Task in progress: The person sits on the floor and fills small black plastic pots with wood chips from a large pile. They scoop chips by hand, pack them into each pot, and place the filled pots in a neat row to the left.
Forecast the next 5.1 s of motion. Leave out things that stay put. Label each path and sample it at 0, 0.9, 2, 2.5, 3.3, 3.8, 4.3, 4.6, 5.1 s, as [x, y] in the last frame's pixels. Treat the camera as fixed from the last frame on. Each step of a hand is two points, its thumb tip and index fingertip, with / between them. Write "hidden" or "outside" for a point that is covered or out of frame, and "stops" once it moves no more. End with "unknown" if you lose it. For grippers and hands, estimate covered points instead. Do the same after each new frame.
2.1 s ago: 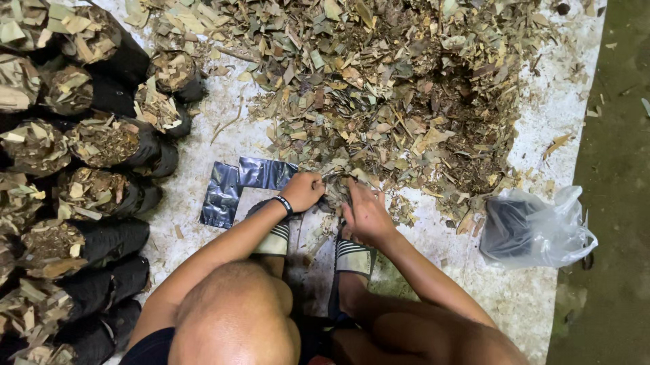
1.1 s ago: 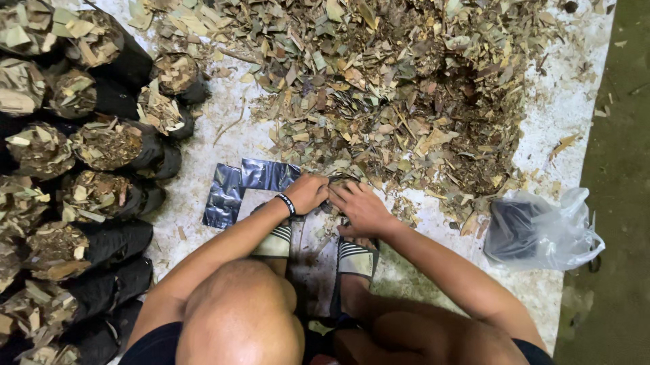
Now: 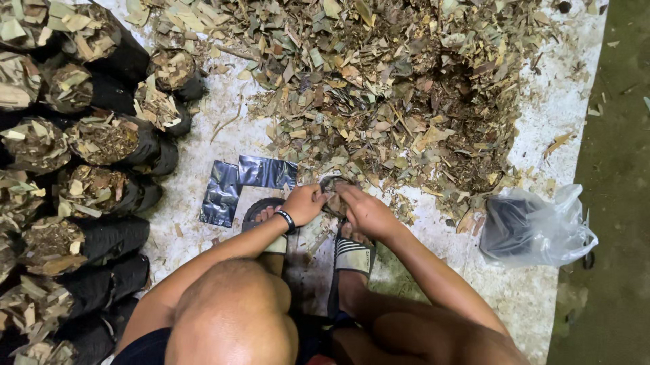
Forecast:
black plastic pot with wood chips: [334, 195] [332, 191] [335, 184] [338, 184] [348, 190] [343, 191] [343, 192] [345, 191] [338, 186]
left hand: [325, 197]/[317, 200] [320, 187]/[316, 183] [319, 181]/[316, 172] [324, 176]/[330, 162] [333, 193]/[326, 177] [339, 175]/[345, 170] [343, 172]/[343, 170] [348, 175]/[347, 175] [320, 186]/[318, 182]
right hand: [351, 210]/[339, 187] [328, 226]/[324, 194] [361, 171]/[347, 148] [370, 172]/[384, 149] [400, 193]/[407, 188] [358, 203]/[349, 183] [335, 224]/[350, 190] [338, 226]/[348, 192] [354, 198]/[344, 183]

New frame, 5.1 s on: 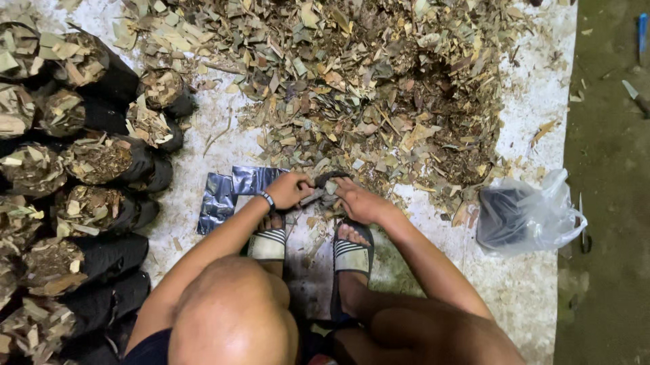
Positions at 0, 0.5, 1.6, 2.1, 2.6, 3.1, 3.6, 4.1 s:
left hand: [310, 193]/[308, 189] [326, 198]/[322, 194] [322, 190]/[319, 190] [315, 193]/[313, 191] [313, 191]/[306, 188] [313, 187]/[308, 189] [311, 195]/[314, 184] [320, 187]/[306, 181]
right hand: [343, 202]/[333, 188] [334, 200]/[330, 182] [336, 229]/[325, 197] [348, 230]/[329, 199] [328, 209]/[325, 174] [332, 221]/[317, 186] [326, 198]/[330, 170] [342, 190]/[324, 167]

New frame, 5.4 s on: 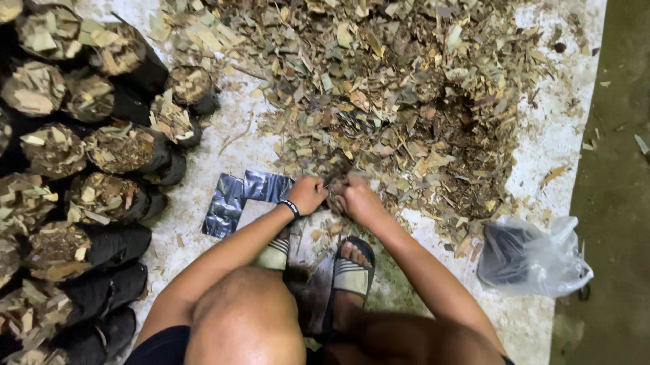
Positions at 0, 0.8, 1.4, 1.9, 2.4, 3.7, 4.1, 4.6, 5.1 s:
black plastic pot with wood chips: [334, 191] [336, 187] [336, 187] [337, 185] [347, 186] [311, 140] [167, 85] [149, 78] [151, 79]
left hand: [325, 191]/[317, 193] [323, 195]/[316, 193] [324, 189]/[323, 189] [322, 179]/[318, 176] [335, 178]/[338, 163] [289, 234]/[292, 216] [289, 229]/[293, 213] stops
right hand: [343, 199]/[340, 191] [346, 219]/[327, 196] [350, 214]/[332, 183] [351, 213]/[338, 198] [373, 194]/[374, 181] [313, 171]/[317, 121] [171, 120]/[175, 60] [152, 107]/[149, 55] [156, 114]/[149, 46]

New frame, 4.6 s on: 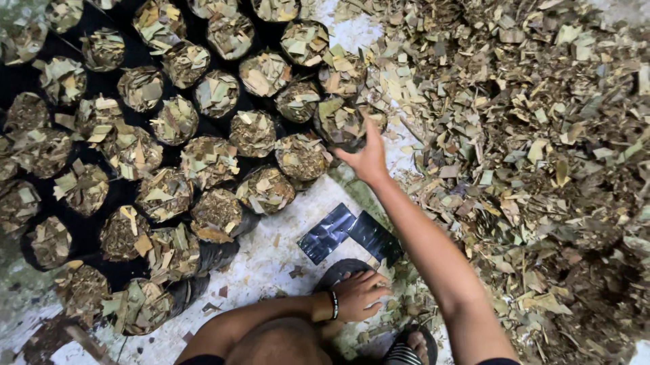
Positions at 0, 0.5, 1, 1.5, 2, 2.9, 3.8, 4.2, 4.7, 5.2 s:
black plastic bag pot: [375, 237] [375, 237] [375, 237] [387, 241] [482, 298] [517, 353] [518, 334] [512, 349] [518, 340] [515, 338]
left hand: [378, 307]/[386, 294] [376, 308]/[385, 297] [375, 316]/[383, 307] [383, 319]/[392, 307] [462, 311]/[455, 299] outside/[521, 351] [493, 339]/[507, 331] outside/[499, 350] [502, 347]/[506, 339] [500, 349]/[514, 343]
right hand: [333, 149]/[357, 111] [336, 158]/[367, 109] [375, 196]/[381, 199] [384, 254]/[389, 234] [533, 335]/[528, 323] outside outside outside outside outside

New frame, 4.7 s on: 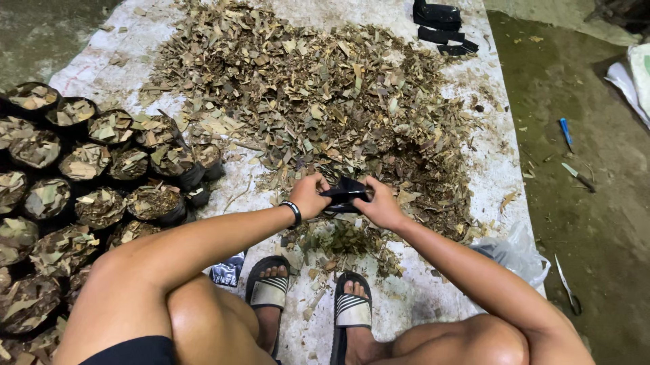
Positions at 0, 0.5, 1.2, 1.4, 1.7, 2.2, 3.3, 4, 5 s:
black plastic bag pot: [345, 195] [344, 196] [330, 203] [332, 207] [327, 212] [323, 217] [339, 215] [313, 217] [325, 214]
left hand: [329, 197]/[325, 190] [325, 197]/[325, 186] [323, 203]/[322, 189] [317, 204]/[319, 189] [318, 208]/[315, 197] [313, 207]/[314, 205] [322, 222]/[321, 220] [297, 219]/[305, 214] [306, 224]/[319, 208]
right hand: [353, 201]/[360, 193] [353, 201]/[361, 197] [337, 221]/[332, 205] [342, 228]/[338, 219] [339, 237]/[338, 234] [337, 235]/[333, 226] [350, 225]/[351, 214] [364, 201]/[366, 169] [364, 182]/[372, 155]

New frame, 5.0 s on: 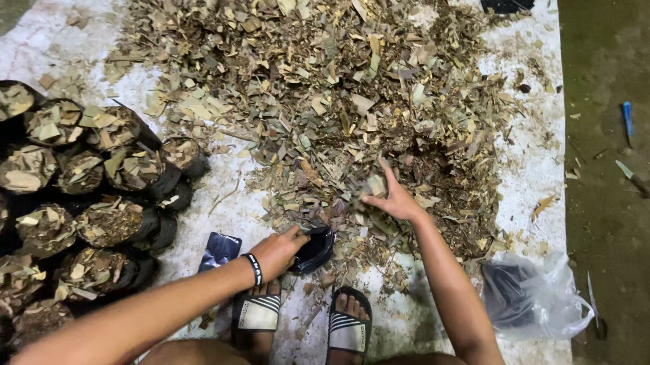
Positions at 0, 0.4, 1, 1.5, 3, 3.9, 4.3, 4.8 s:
black plastic bag pot: [313, 249] [314, 256] [321, 254] [319, 236] [324, 232] [322, 227] [327, 220] [328, 228]
handful of wood chips: hidden hidden hidden hidden hidden [385, 191] [374, 193] [349, 203]
left hand: [291, 257]/[307, 238] [295, 265]/[307, 245] [301, 264]/[314, 246] [300, 246]/[316, 225] [309, 240]/[314, 223] [309, 231]/[316, 208] [311, 231]/[316, 204] [317, 234]/[321, 210]
right hand: [366, 200]/[379, 161] [326, 230]/[340, 181] [363, 192]/[386, 164] [346, 214]/[360, 173] [363, 223]/[348, 190] [371, 199]/[374, 194] [368, 201]/[371, 198] [342, 213]/[344, 211]

